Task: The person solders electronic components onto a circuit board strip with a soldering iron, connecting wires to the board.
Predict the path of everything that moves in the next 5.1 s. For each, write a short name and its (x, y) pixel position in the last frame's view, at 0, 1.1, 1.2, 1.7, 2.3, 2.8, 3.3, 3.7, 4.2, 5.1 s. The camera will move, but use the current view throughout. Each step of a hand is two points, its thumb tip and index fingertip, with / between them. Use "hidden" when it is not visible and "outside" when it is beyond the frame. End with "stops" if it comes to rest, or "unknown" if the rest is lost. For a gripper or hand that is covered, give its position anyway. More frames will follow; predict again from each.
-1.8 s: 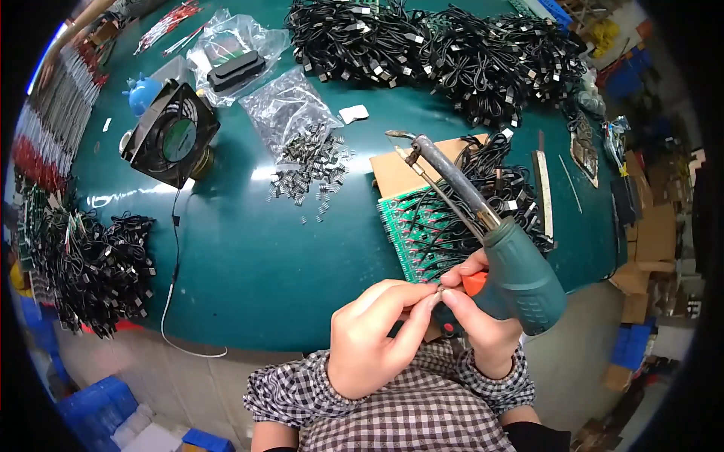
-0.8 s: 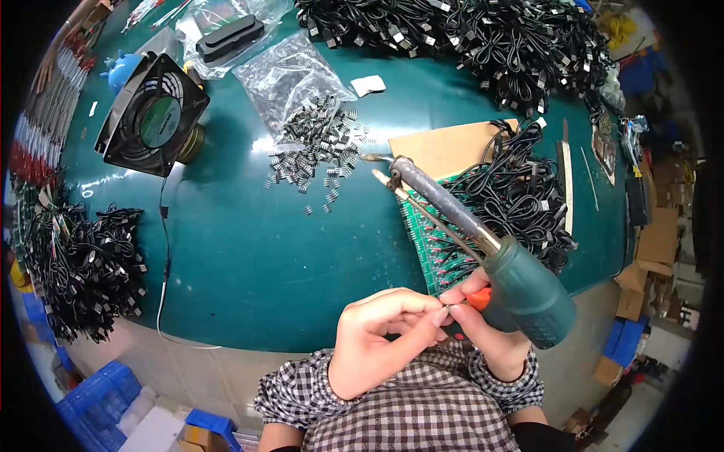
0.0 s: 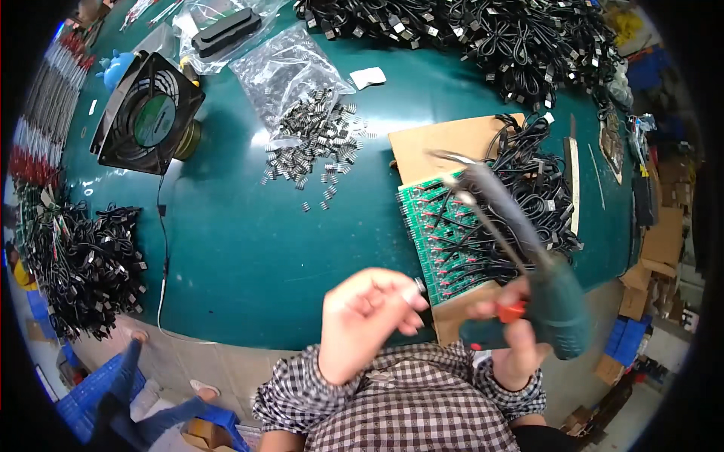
green soldering gun with orange trigger: (550, 279) (540, 300) (530, 293) (533, 293) (541, 321) (529, 327) (522, 325) (517, 323) (513, 320) (522, 324)
small black pin connector: (419, 286) (414, 263) (410, 264) (414, 266) (415, 243) stops
left hand: (414, 292)/(417, 287) (407, 267)/(406, 267) (404, 267)/(404, 267) (408, 268)/(407, 267) (411, 245)/(410, 246) (411, 244)/(410, 245) unknown
right hand: (505, 327)/(506, 288) (537, 335)/(510, 295) (531, 328)/(500, 294) (531, 330)/(501, 294) (530, 357)/(512, 314) (516, 360)/(495, 333) (507, 359)/(489, 341) (502, 357)/(486, 347) (500, 354)/(485, 345) (508, 357)/(487, 338)

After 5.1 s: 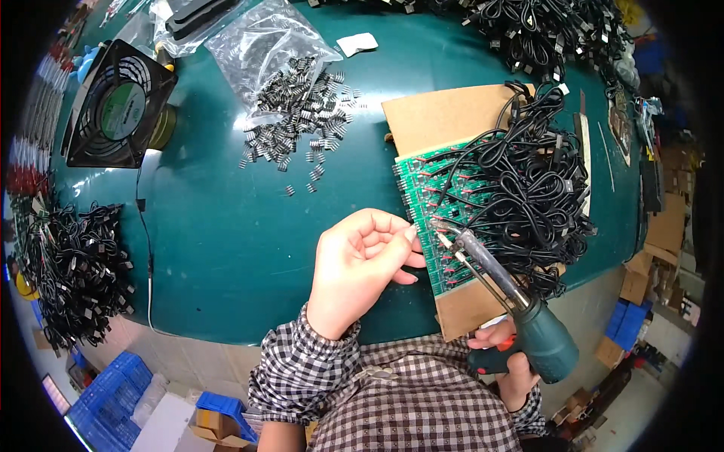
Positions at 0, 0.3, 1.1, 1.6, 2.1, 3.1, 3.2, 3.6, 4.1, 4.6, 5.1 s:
green soldering gun with orange trigger: (535, 319) (528, 315) (527, 317) (525, 320) (535, 320) (557, 305) (554, 299) (542, 280) (529, 292) (546, 326) (530, 328)
small black pin connector: hidden hidden hidden hidden hidden (358, 226) (437, 289) (473, 313) (452, 313) (419, 240) (422, 240)
right hand: (520, 356)/(496, 331) (510, 357)/(491, 340) (510, 356)/(493, 338) (509, 358)/(490, 344) (518, 360)/(496, 337) (537, 349)/(519, 302) (510, 345)/(510, 300) (472, 318)/(483, 309) (469, 331)/(480, 311) (518, 368)/(507, 332) (514, 366)/(496, 337)

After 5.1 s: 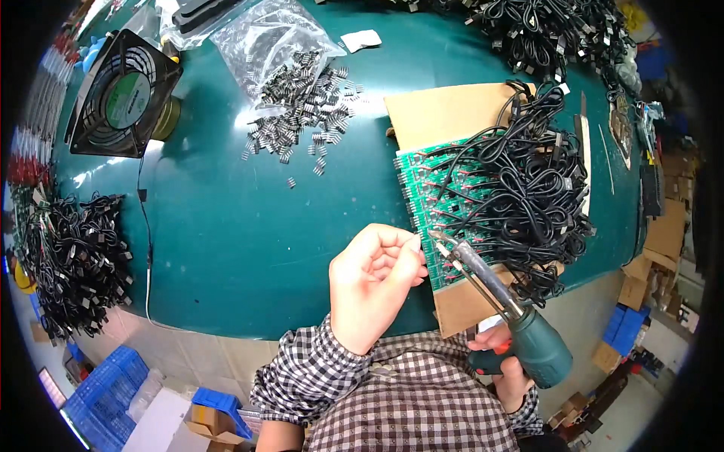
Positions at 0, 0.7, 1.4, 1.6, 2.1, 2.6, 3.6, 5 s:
green soldering gun with orange trigger: (528, 325) (524, 324) (522, 325) (522, 326) (529, 324) (522, 323) (533, 324) (549, 307)
left hand: (415, 242)/(414, 243) (416, 243)/(414, 243) (413, 245)/(414, 244) (414, 245)/(413, 245) (413, 244)/(413, 244) (416, 243)/(415, 243) (411, 243)/(411, 240) (306, 199)/(300, 197)
right hand: (511, 363)/(493, 335) (504, 358)/(491, 340) (502, 360)/(488, 347) (503, 361)/(489, 348) (510, 361)/(499, 342) (504, 358)/(489, 345) (514, 362)/(502, 339) (535, 345)/(513, 303)

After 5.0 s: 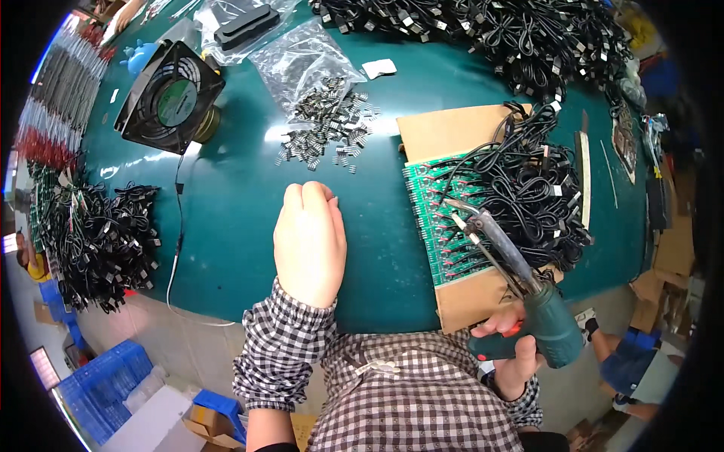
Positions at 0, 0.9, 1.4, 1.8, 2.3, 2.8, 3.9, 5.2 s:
green soldering gun with orange trigger: (544, 305) (534, 280) (528, 302) (540, 315) (522, 236) (506, 235) (537, 330) (520, 330)
small black pin connector: hidden (470, 309) (439, 295) (427, 248) stops
left hand: (329, 201)/(324, 199) (449, 318)/(456, 307) (428, 301)/(433, 291) (423, 253)/(420, 258) (426, 249)/(421, 256) (422, 251)/(425, 257) stops
right hand: (530, 340)/(511, 304) (469, 316)/(485, 294) (470, 329)/(484, 311) (494, 340)/(502, 320) (501, 294)/(487, 249) (475, 290)/(471, 248) (516, 363)/(498, 337) (500, 359)/(489, 350)

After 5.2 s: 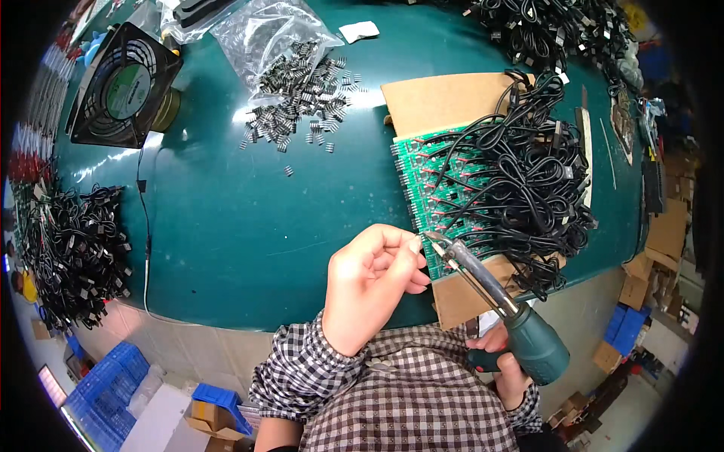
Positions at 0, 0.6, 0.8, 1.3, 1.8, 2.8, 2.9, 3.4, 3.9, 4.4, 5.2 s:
green soldering gun with orange trigger: (524, 323) (524, 323) (523, 325) (527, 323) (524, 324) (533, 331) (537, 329) (559, 297) (557, 282) (540, 279) (550, 322)
small black pin connector: hidden hidden hidden hidden hidden hidden hidden hidden (432, 277) (461, 312) (424, 247)
right hand: (504, 357)/(490, 344) (503, 358)/(489, 349) (503, 360)/(488, 350) (510, 359)/(491, 342) (505, 360)/(490, 343) (511, 366)/(496, 349) (516, 365)/(498, 351) (544, 340)/(523, 312) (498, 325)/(510, 277) (465, 315)/(485, 302) (508, 351)/(506, 330)

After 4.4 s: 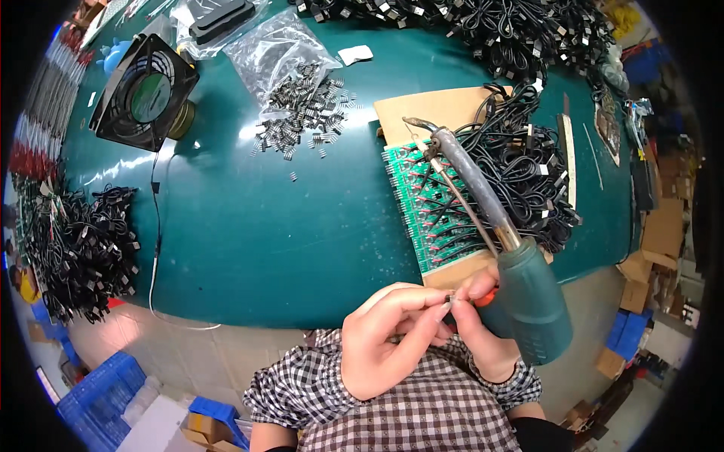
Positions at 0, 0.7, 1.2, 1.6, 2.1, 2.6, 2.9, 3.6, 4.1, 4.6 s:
green soldering gun with orange trigger: (521, 264) (538, 310) (525, 328) (522, 328) (517, 325) stops
small black pin connector: (449, 298) (414, 244) stops
left hand: (429, 309)/(440, 293) (408, 249)/(409, 253) stops
right hand: (453, 302)/(471, 288) (498, 338)/(496, 321) (500, 361)/(494, 325) (502, 362)/(489, 339) (497, 360)/(487, 346) (494, 354)/(484, 346) (494, 355)/(482, 348) (497, 353)/(485, 342) (494, 356)/(482, 349) (495, 359)/(483, 340)

